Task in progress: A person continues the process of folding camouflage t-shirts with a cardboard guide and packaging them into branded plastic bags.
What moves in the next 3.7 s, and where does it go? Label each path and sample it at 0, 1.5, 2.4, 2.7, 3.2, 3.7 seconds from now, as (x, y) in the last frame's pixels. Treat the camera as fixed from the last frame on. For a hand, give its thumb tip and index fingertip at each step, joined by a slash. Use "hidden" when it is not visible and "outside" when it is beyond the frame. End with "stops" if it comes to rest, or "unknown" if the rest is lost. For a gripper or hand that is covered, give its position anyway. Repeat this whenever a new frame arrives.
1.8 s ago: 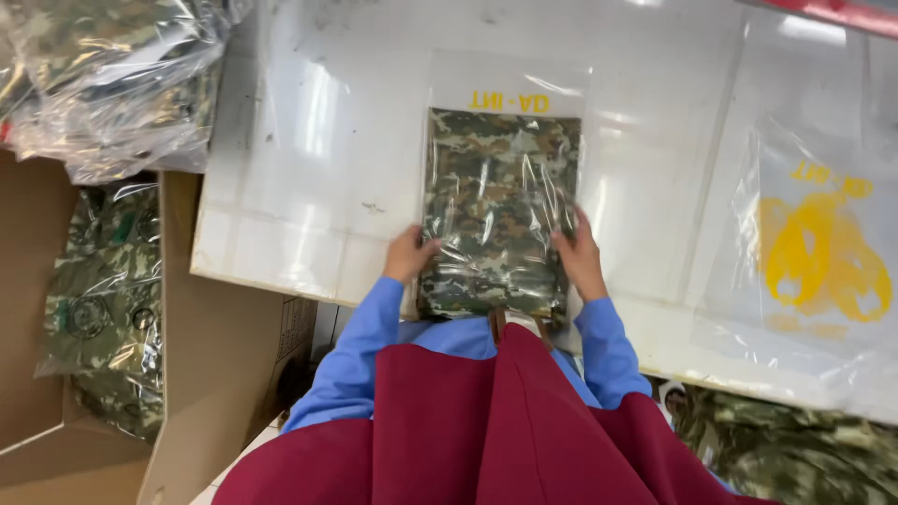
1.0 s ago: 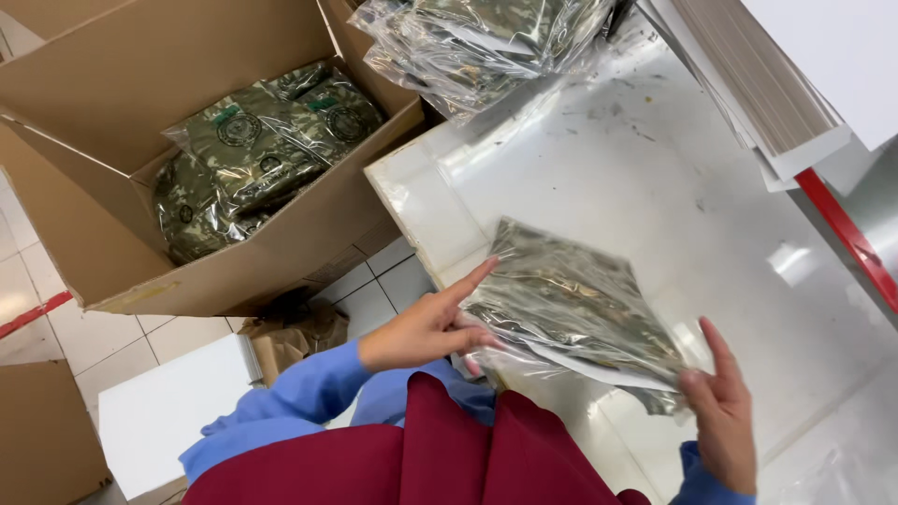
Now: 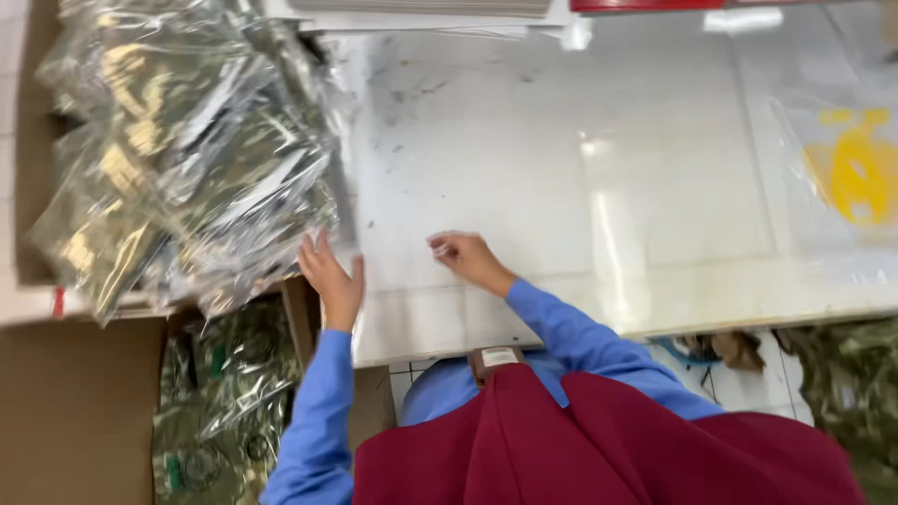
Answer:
camouflage t-shirt: (849, 386) outside outside (788, 218) (609, 218) (592, 235)
left hand: (361, 263)/(327, 234) (823, 351)/(838, 335) outside unknown
right hand: (434, 263)/(427, 248) outside outside outside (765, 321)/(749, 274) (674, 268)/(691, 239)

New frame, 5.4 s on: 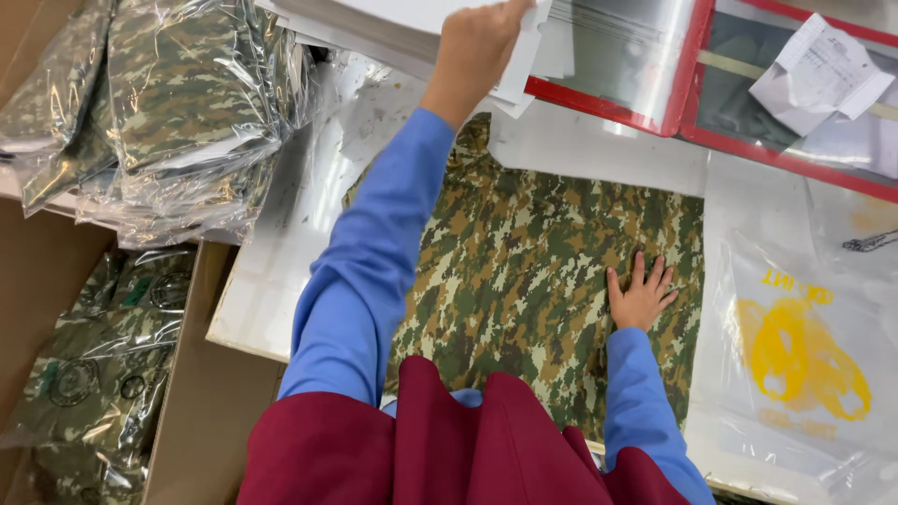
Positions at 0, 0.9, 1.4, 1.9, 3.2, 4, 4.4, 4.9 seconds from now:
camouflage t-shirt: (540, 281) (540, 281) (540, 281) (540, 281) (588, 286) (557, 267) (556, 262) (558, 257)
white cardboard sheet: hidden (591, 270) (440, 263) (428, 264) (488, 246) stops
right hand: (612, 273)/(644, 256) (640, 318)/(669, 314) (512, 285)/(528, 275) (496, 295)/(532, 263) (499, 342)/(532, 292) (703, 328)/(710, 337) (699, 314)/(714, 312) (699, 247)/(702, 227)

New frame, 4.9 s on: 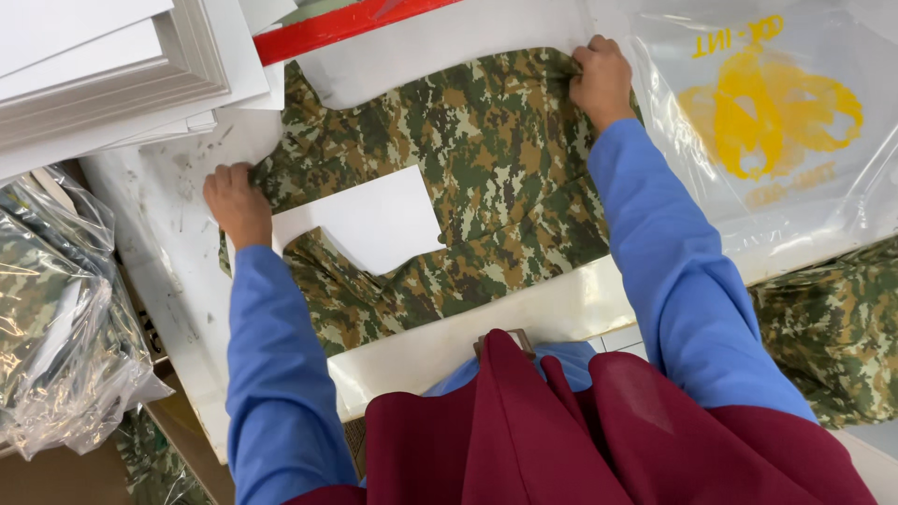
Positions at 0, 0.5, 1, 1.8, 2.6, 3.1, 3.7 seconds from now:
camouflage t-shirt: (449, 189) (459, 242) (519, 233) (517, 242) (505, 234) (500, 248) (496, 246)
left hand: (235, 193)/(250, 175) (273, 296)/(271, 301) (342, 274)/(333, 270) (300, 240)/(308, 219) (360, 298)/(334, 286) (363, 298)/(348, 298) (342, 285)/(339, 284)
right hand: (582, 81)/(571, 56) (620, 167)/(648, 148) (704, 154)/(743, 132) (605, 203)/(613, 177) (387, 231)/(401, 176) (363, 324)/(343, 277) (347, 322)/(338, 317)

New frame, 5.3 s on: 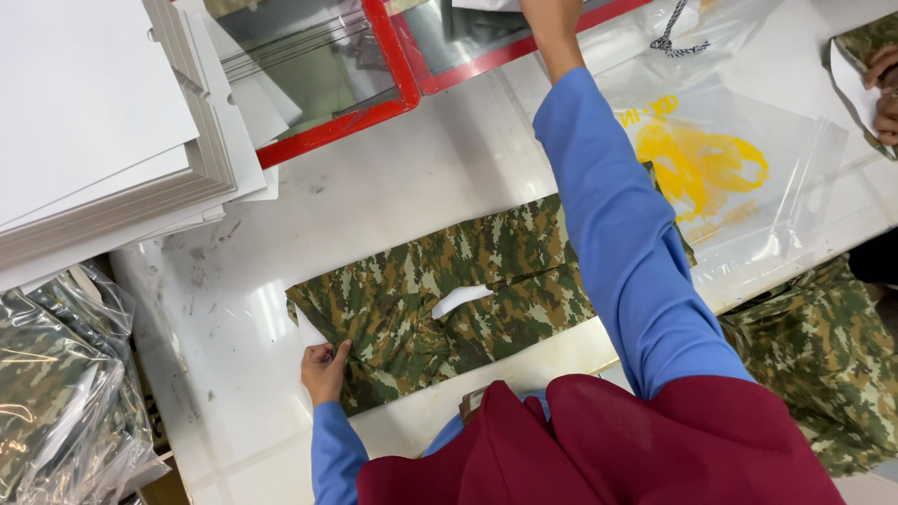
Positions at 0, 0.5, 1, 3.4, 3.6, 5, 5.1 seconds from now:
camouflage t-shirt: (491, 288) (487, 294) (486, 294) (488, 299) (484, 299) (472, 281) (481, 271)
folded paper tray of clips: (485, 4) (478, 5) (469, 6) outside outside hidden hidden
left hand: (350, 346)/(339, 356) (351, 345)/(341, 354) (349, 349)/(338, 363) (338, 349)/(324, 364) (343, 347)/(329, 363) (341, 335)/(324, 342) (342, 331)/(327, 340)

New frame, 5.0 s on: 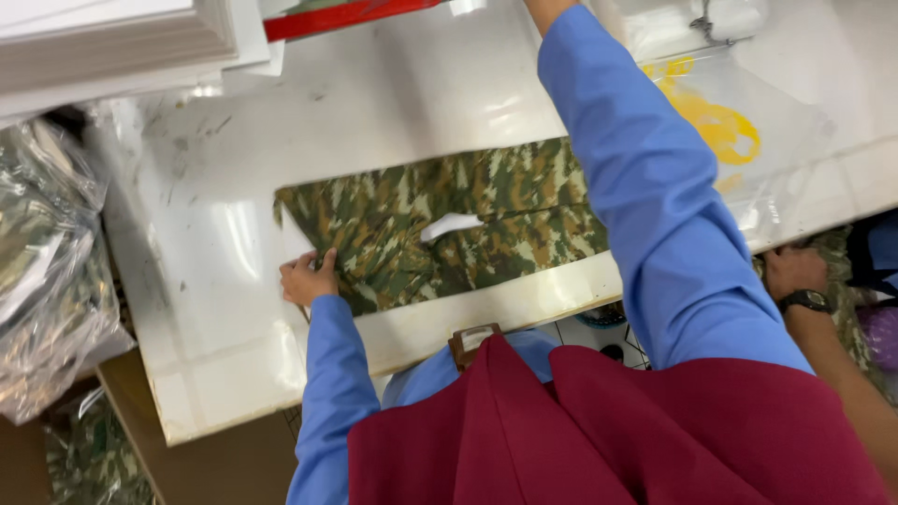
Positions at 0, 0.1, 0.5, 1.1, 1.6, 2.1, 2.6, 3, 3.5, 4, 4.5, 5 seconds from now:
camouflage t-shirt: (470, 224) (478, 216) (455, 217) (440, 219) (462, 211) (456, 223) (437, 231) (320, 252) (377, 252) (410, 258) stops
white cardboard sheet: (448, 224) (448, 224) (448, 224) (448, 224) (448, 224) (448, 224) (448, 224) (236, 286) (330, 174) (363, 173) (363, 173) hidden
clear plastic bag with yellow logo: (709, 126) (709, 126) (709, 126) (709, 126) (709, 126) (709, 126) (709, 126) (709, 126) (709, 126) (709, 126) (668, 141) (401, 193)
small clear plastic clip: hidden hidden (302, 255) (296, 262) (304, 261) (286, 246) (286, 246) hidden hidden hidden hidden hidden
left hand: (332, 256)/(313, 261) (335, 251)/(317, 258) (326, 257)/(317, 264) (324, 261)/(317, 267) (321, 259)/(314, 267) (288, 257)/(267, 253) (411, 278)/(388, 252) (429, 310)/(393, 342) (363, 276)/(353, 281) (349, 264)/(340, 264) (365, 266)/(324, 250) (385, 258)/(385, 251)

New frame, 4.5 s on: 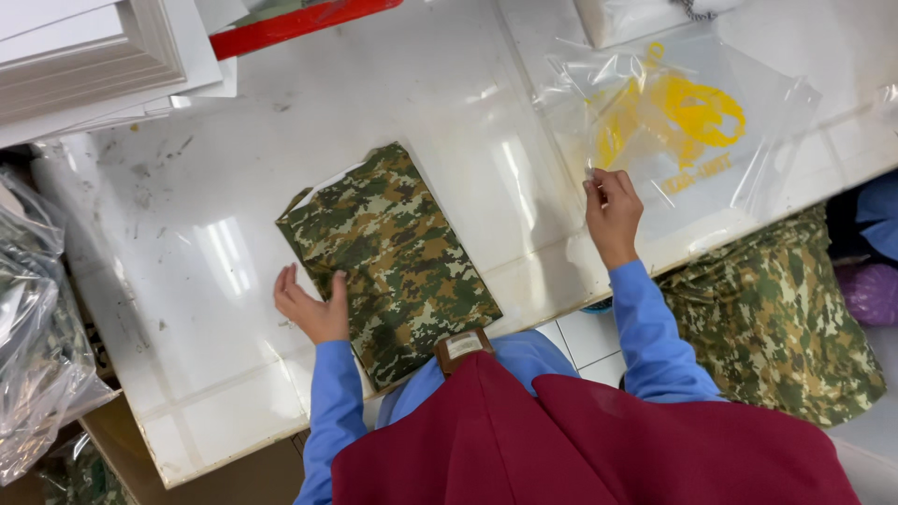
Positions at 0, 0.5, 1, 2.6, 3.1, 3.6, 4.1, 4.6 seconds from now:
clear plastic bag with yellow logo: (638, 119) (363, 209) (310, 231) (305, 219) (309, 220) (303, 216) (299, 215) (296, 225)
left hand: (341, 282)/(295, 271) (360, 274)/(359, 266) (317, 277)/(278, 247) (339, 289)/(268, 294) (337, 290)/(279, 301) (336, 289)/(279, 298) (334, 288)/(278, 296) (397, 294)/(389, 276)
right hand: (593, 189)/(594, 181) (404, 299)/(383, 282) (459, 61)/(454, 40) (414, 215)/(418, 204) unknown

